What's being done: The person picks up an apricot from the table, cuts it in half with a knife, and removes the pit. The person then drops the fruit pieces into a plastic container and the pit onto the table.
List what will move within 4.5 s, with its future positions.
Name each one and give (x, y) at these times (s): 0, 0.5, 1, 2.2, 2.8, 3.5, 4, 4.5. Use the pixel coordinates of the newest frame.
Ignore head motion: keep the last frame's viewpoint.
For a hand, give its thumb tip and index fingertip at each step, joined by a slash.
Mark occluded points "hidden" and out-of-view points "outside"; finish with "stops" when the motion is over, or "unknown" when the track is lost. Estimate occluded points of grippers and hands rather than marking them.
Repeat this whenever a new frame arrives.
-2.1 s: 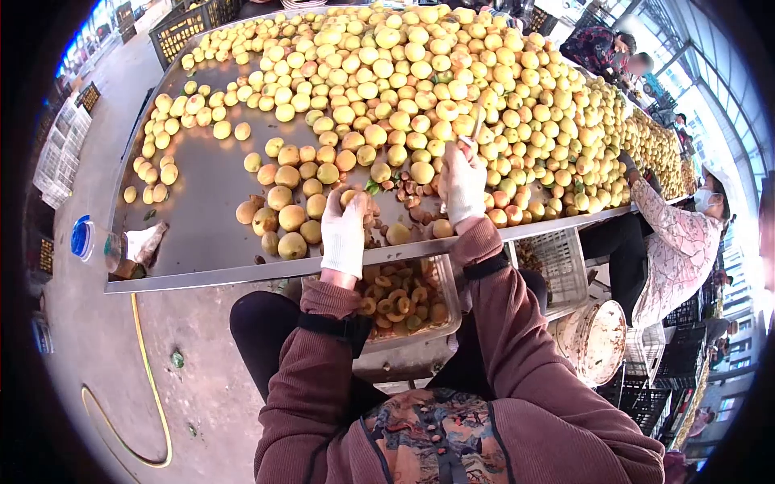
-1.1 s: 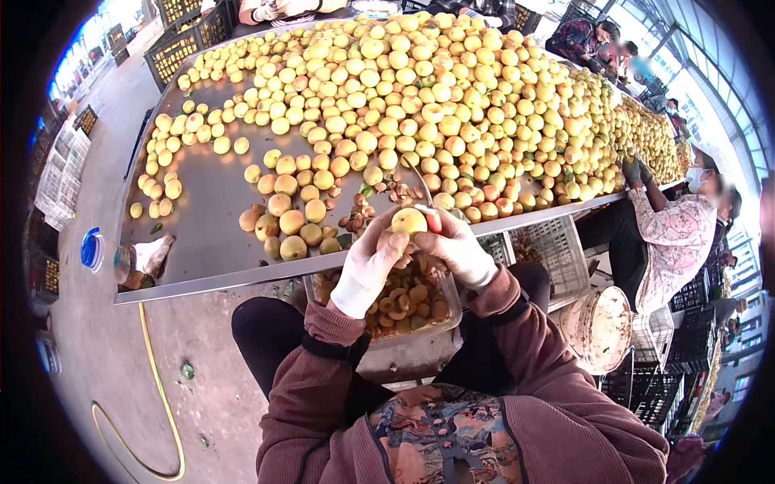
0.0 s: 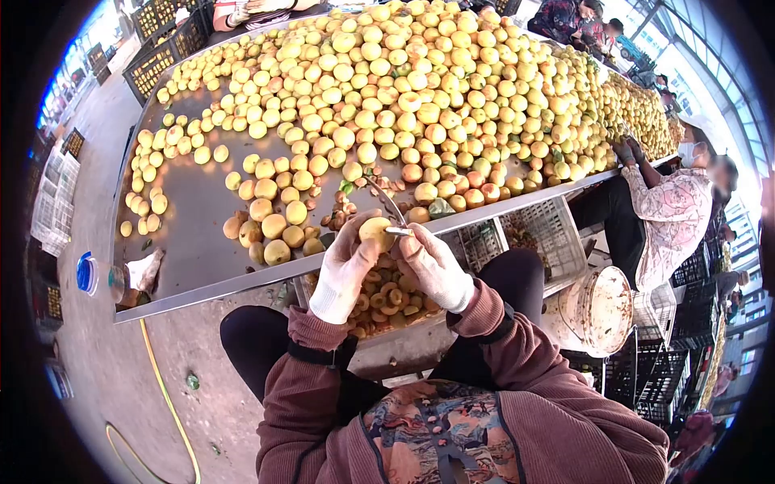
curved knife with red handle: (396, 215) (391, 222) (383, 227) (369, 240) (373, 235) (370, 251) (428, 222) (471, 236)
yellow apricot: (375, 234) (369, 240) (365, 238) (362, 228) (362, 223) (365, 235) (418, 257) (424, 290)
left hand: (381, 242)/(378, 218) (375, 247)/(372, 225) (383, 246)/(364, 221) (350, 221)/(355, 206) (352, 222)/(357, 204) (364, 237)/(373, 227) (419, 262)/(413, 237) (421, 301)/(415, 283)
right hand: (403, 242)/(396, 250) (394, 248)/(387, 250) (384, 245)/(385, 245) (369, 260)/(373, 253) (375, 261)/(378, 259) (373, 271)/(383, 240) (423, 245)/(421, 257) (458, 253)/(440, 256)

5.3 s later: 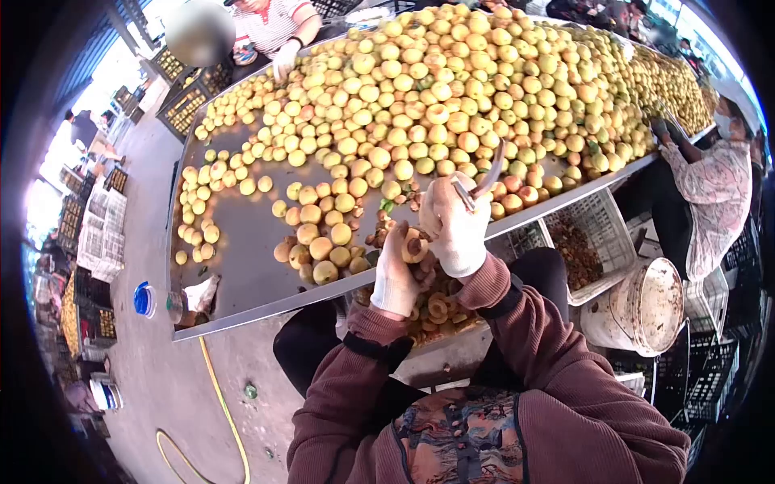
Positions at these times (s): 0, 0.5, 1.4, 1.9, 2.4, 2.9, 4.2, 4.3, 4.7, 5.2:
curved knife with red handle: (472, 194) (443, 186) (409, 178) (419, 204) (435, 211) (419, 209) (430, 211) (428, 211) (426, 215) (415, 220)
yellow apricot: (413, 246) (397, 234) hidden hidden hidden hidden hidden hidden hidden hidden
yellow apricot: (340, 234) (340, 234) (340, 234) (334, 220) (408, 241) (389, 225) (410, 234) (406, 235) (408, 237) (391, 219)
left hand: (412, 245)/(415, 224) (391, 219)/(405, 218) (407, 252)/(409, 245) (351, 234)/(338, 224) (422, 248)/(408, 223) (396, 233)/(389, 215) (415, 237)/(411, 219) (410, 237)/(406, 221) (416, 239)/(405, 219) (387, 223)/(389, 201)
right hand: (439, 176)/(445, 207) (437, 163)/(438, 178) (393, 188)/(415, 183) (417, 218)/(416, 224) (437, 229)/(421, 239) (422, 228)/(413, 242) (430, 229)/(423, 237) (430, 229)/(422, 239) (424, 238)/(415, 241) (418, 240)/(421, 244)

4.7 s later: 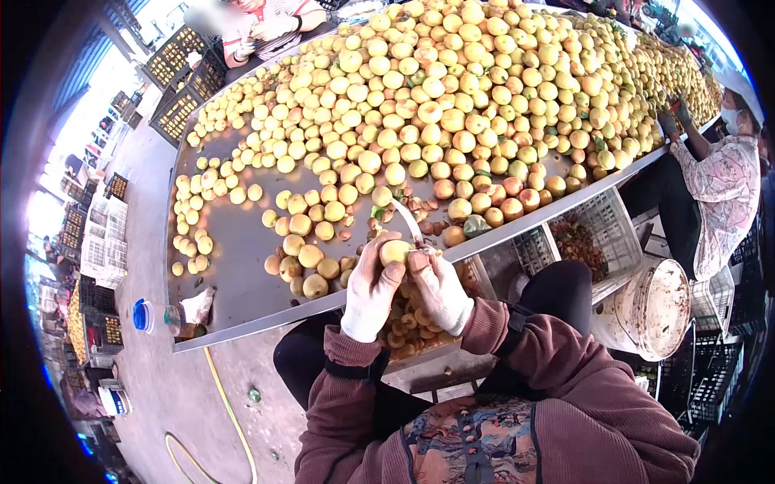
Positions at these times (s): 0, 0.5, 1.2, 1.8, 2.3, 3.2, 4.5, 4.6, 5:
curved knife with red handle: (414, 230) (402, 236) (405, 247) (406, 235) (414, 247) (423, 213) (483, 224) (495, 205) (498, 191)
yellow apricot: (395, 254) (379, 235) (396, 231) (406, 237) (403, 233) (415, 253) (438, 252) (437, 250) (435, 256)
left hand: (401, 261)/(390, 236) (369, 244)/(373, 216) (383, 235)/(395, 225) (416, 244)/(396, 224) (397, 238)/(406, 228) (427, 267)/(409, 242) (437, 252)/(432, 243) (435, 251)/(431, 244) (422, 249)/(416, 227)
right hand: (412, 256)/(403, 258) (404, 260)/(409, 261) (406, 263)/(421, 254) (414, 260)/(421, 254) (409, 257)/(424, 243) (421, 235)/(426, 239) (450, 200)/(453, 220) (461, 190)/(463, 212) (478, 180)/(475, 212)

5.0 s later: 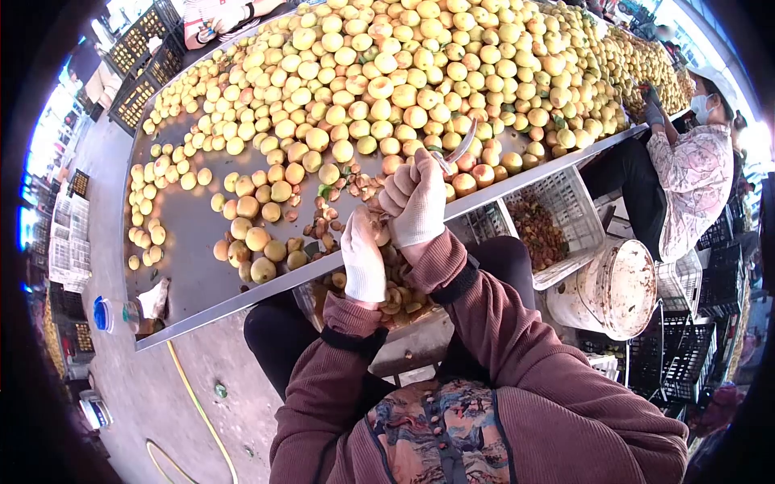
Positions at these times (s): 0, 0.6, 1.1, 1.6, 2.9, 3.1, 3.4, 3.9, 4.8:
curved knife with red handle: (446, 162) (400, 155) (367, 164) (349, 195) (351, 213) (362, 199) (351, 212) (359, 222) (353, 230)
yellow apricot: (380, 232) (348, 216) hidden hidden hidden hidden hidden hidden hidden
yellow-orange apricot: (257, 238) (257, 238) (257, 238) (267, 220) (333, 227) (320, 212) (328, 209) (347, 204) (345, 216)
left hand: (368, 226)/(361, 203) (345, 223)/(334, 198) (358, 239)/(353, 228) (281, 222)/(261, 209) (350, 238)/(331, 207) (315, 216)/(317, 194) (293, 216)/(333, 188) (329, 211)/(357, 195) (323, 211)/(342, 192)
right hand: (425, 151)/(421, 185) (367, 162)/(368, 185) (358, 180)/(370, 166) (349, 211)/(350, 219) (354, 233)/(368, 225) (360, 220)/(372, 224) (355, 239)/(366, 235) (354, 235)/(372, 222) (352, 246)/(365, 235)

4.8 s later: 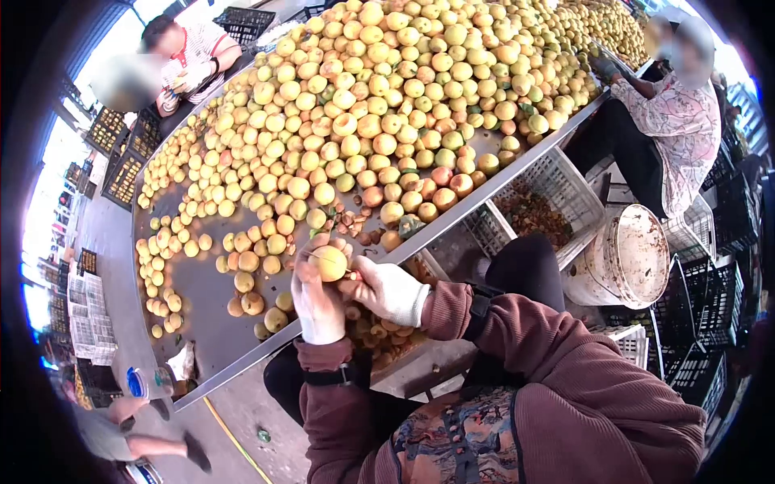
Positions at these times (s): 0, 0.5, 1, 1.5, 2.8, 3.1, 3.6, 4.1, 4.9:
curved knife with red handle: (341, 271) (343, 253) (347, 264) (345, 220) (376, 236) (371, 233) (370, 226) (409, 235) (397, 211)
yellow-orange apricot: (328, 263) (336, 246) (334, 251) (342, 256) (355, 296) (361, 284) (340, 296) (367, 294) (365, 291)
left hand: (304, 264)/(322, 240) (325, 257)/(336, 234) (309, 254)/(340, 238) (329, 262)/(332, 242) (343, 298)/(342, 281) (355, 299)/(345, 296) (337, 294)/(336, 272) (360, 287)/(361, 271) (360, 283)/(357, 266)
right hand: (342, 287)/(354, 272) (347, 270)/(355, 261) (350, 275)/(357, 248) (344, 237)/(356, 239) (373, 260)/(363, 257) (366, 252)/(359, 259) (358, 244)/(366, 255) (363, 224)/(372, 250) (379, 200)/(387, 221)

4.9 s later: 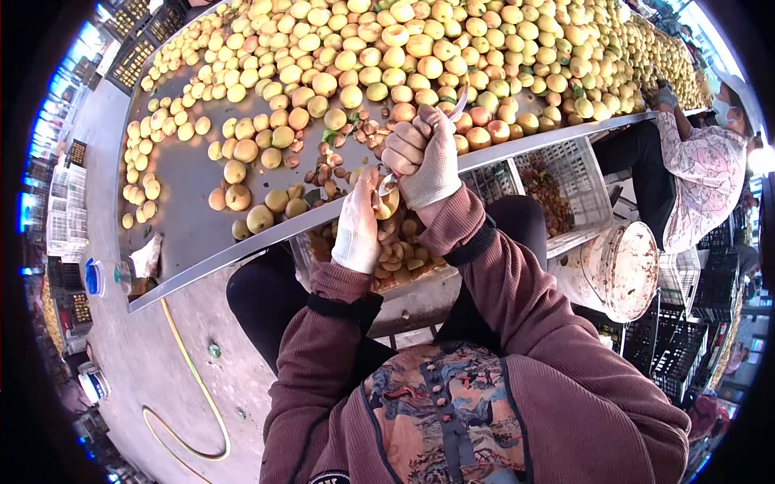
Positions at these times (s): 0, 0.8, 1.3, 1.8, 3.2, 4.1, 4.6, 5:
curved knife with red handle: (446, 125) (343, 211) (391, 110) (342, 166) (352, 161) (347, 165) (350, 181) (356, 182)
yellow-orange apricot: (385, 200) (346, 180) hidden hidden hidden hidden hidden hidden
yellow apricot: (259, 219) (259, 219) (275, 205) (299, 184) (320, 173) (334, 150) (332, 155) (334, 160)
left hand: (376, 193)/(376, 174) (336, 181)/(336, 162) (268, 202)/(246, 200) (275, 166)/(311, 168) (350, 181)/(323, 158) (333, 154)/(324, 132) (318, 162)/(335, 147) (310, 153)/(344, 144)
right hand: (429, 107)/(431, 131) (355, 212)/(358, 188) (387, 128)/(386, 140) (345, 194)/(344, 204) (356, 184)/(372, 176) (348, 192)/(365, 188) (344, 198)/(363, 184) (346, 196)/(360, 173)

